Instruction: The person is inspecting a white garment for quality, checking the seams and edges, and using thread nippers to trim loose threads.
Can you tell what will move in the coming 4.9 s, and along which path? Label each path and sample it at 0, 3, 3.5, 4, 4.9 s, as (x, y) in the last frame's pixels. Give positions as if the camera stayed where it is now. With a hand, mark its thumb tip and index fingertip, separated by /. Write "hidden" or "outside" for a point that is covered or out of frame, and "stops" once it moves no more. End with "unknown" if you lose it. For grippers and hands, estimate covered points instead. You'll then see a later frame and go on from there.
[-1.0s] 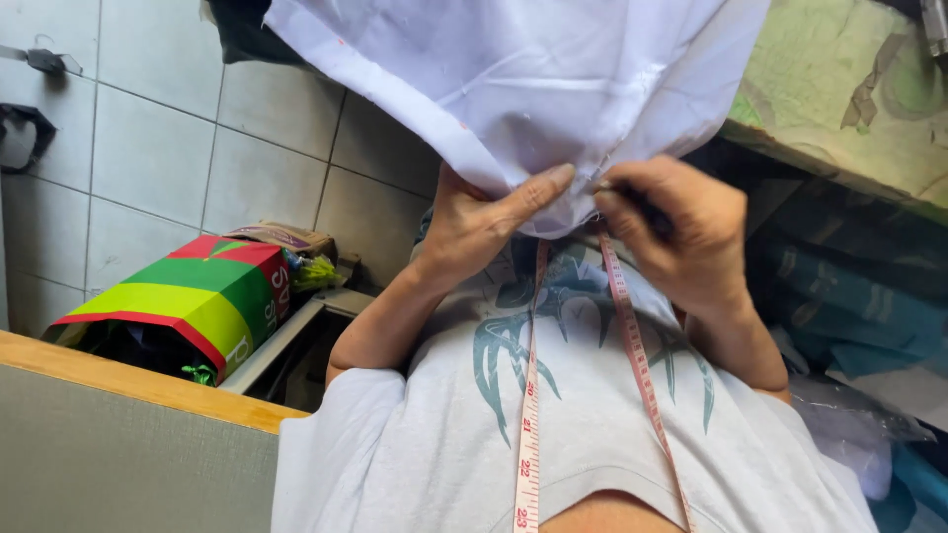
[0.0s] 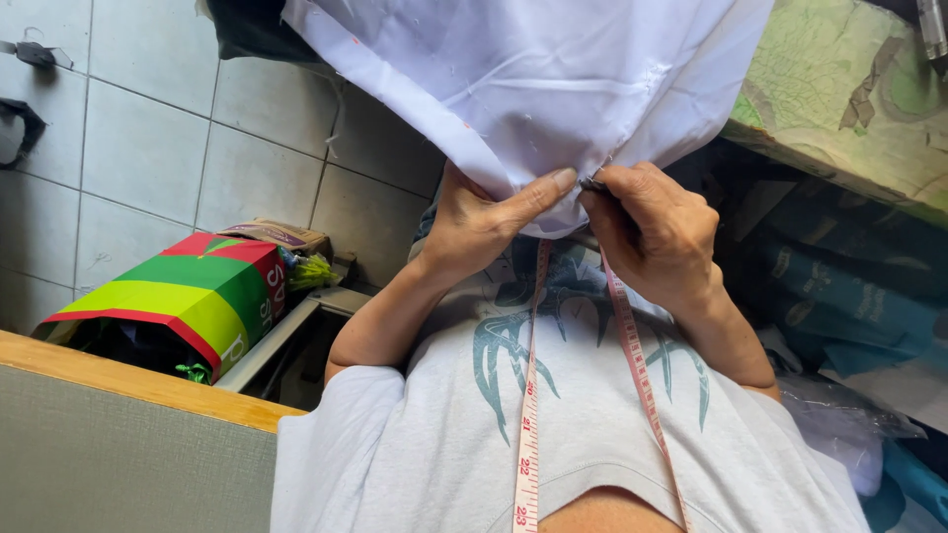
white garment: (548, 81) (776, 139) (781, 139) (771, 114) outside
black thread nippers: (610, 198) hidden hidden hidden outside
right hand: (590, 191)/(589, 188) (855, 37)/outside (855, 38)/outside (839, 29)/outside (896, 13)/outside

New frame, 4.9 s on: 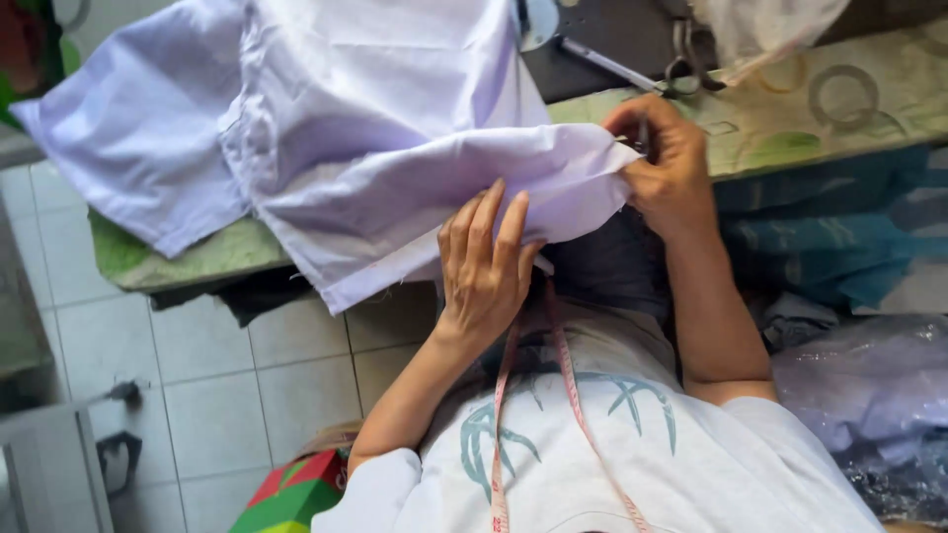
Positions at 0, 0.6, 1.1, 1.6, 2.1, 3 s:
white garment: (385, 133) (406, 185) (391, 198) (389, 198) (382, 205) (392, 203)
black thread nippers: (646, 139) (603, 141) (552, 233) (557, 242) (552, 199) (559, 164)
left hand: (537, 234)/(521, 199) (497, 187)/(500, 184) (466, 141)/(464, 152) (477, 136)/(469, 147) (498, 224)/(478, 204) (493, 183)/(482, 187)
right hand: (609, 153)/(608, 136) (561, 143)/(570, 142) (502, 232)/(515, 226) (513, 245)/(522, 233) (505, 201)/(505, 178) (518, 176)/(532, 170)

